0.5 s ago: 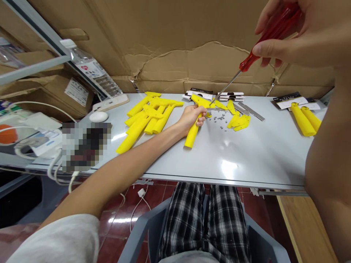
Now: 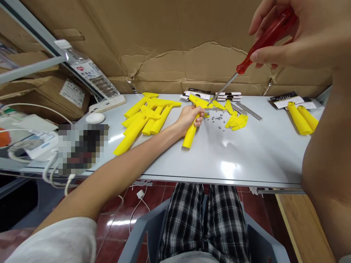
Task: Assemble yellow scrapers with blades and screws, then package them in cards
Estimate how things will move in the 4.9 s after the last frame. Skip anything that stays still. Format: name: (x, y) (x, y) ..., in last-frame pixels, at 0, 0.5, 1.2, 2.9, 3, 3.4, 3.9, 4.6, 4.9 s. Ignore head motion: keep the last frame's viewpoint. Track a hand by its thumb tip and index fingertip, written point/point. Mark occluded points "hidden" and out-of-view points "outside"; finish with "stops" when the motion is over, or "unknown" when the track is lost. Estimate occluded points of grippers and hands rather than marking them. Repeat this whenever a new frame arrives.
red-handled screwdriver: hidden (252, 61) (248, 68) hidden hidden (250, 67) (253, 73) (277, 91) (277, 109)

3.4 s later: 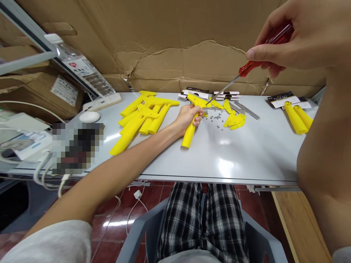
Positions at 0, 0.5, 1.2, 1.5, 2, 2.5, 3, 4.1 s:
red-handled screwdriver: (250, 66) (252, 72) (275, 91) (274, 109) (259, 116) (263, 118) stops
left hand: (204, 112)/(200, 109) (204, 112)/(200, 110) (205, 108)/(200, 108) (208, 108)/(202, 107) (212, 108)/(205, 110) (204, 104)/(202, 107) (205, 105)/(205, 109) (208, 104)/(203, 107)
right hand: (251, 54)/(257, 54) (264, 78)/(263, 67) (284, 93)/(285, 93) (278, 114)/(281, 108) (261, 121)/(261, 116) (219, 110)/(212, 109) (214, 114)/(212, 116) (218, 102)/(218, 100)

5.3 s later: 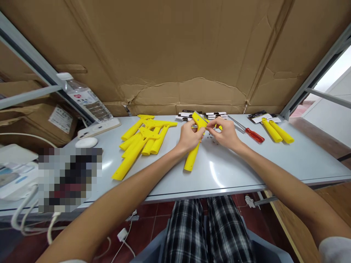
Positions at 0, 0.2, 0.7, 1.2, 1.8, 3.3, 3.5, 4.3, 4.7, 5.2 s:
right hand: (209, 128)/(208, 128) (209, 128)/(208, 128) (210, 129)/(210, 128) (210, 128)/(208, 126) (208, 128)/(206, 129) (215, 120)/(214, 122) (219, 121)/(218, 123) (228, 125)/(224, 125) (219, 133)/(217, 132) (217, 137)/(216, 138)

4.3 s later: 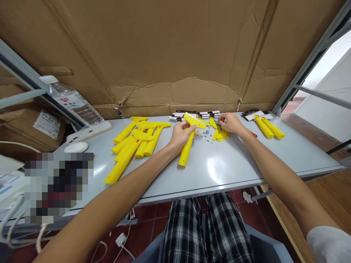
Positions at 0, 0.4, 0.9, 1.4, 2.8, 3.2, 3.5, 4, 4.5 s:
yellow scraper: (189, 140) (188, 140) (188, 141) (188, 140) (195, 128) (197, 128) (197, 128) (197, 127) (189, 140)
left hand: (199, 125)/(197, 124) (199, 125)/(197, 124) (199, 126)/(197, 125) (200, 125)/(197, 124) (194, 132)/(197, 122) (196, 132)/(198, 127) (196, 131)/(201, 124) (196, 131)/(202, 125) (201, 125)/(199, 120)
right hand: (221, 123)/(218, 124) (213, 132)/(211, 131) (211, 135)/(210, 136) (208, 124)/(208, 126) stops

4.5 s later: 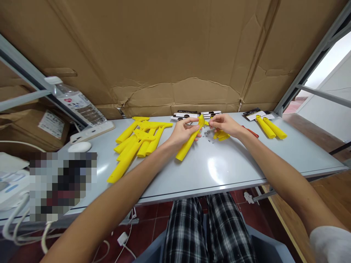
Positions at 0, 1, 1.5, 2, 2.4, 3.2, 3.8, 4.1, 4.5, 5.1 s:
yellow scraper: (191, 140) (192, 138) (193, 140) (197, 143) (200, 145) (200, 146) (200, 147) (200, 146) (198, 143) (195, 144)
left hand: (203, 125)/(200, 120) (204, 130)/(203, 120) (203, 131)/(203, 125) (205, 132)/(202, 127) (208, 134)/(204, 129) (208, 134)/(207, 130) (208, 135)/(207, 130) (208, 136)/(207, 131) (201, 131)/(199, 127) (201, 131)/(198, 127)
right hand: (208, 124)/(210, 125) (207, 124)/(209, 126) (206, 126)/(209, 128) (205, 128)/(209, 129) (204, 125)/(205, 125) (201, 127)/(204, 126) (201, 127)/(205, 128) (200, 128)/(206, 128) (223, 113)/(226, 114) (244, 134)/(243, 127)

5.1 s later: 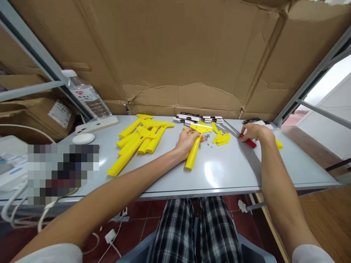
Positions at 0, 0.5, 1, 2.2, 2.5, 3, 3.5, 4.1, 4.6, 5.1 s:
red-handled screwdriver: (243, 137) (252, 115) (229, 114) (231, 115) (232, 115) (236, 113) (235, 113) (234, 115) (233, 117) (208, 78)
right hand: (243, 142)/(242, 134) (248, 115)/(252, 109) (234, 106)/(239, 108) (235, 108)/(238, 111) (236, 105)/(240, 109) (246, 102)/(249, 104) (246, 102)/(251, 103) (242, 106)/(249, 105) (243, 109)/(249, 107) (212, 83)/(220, 80)

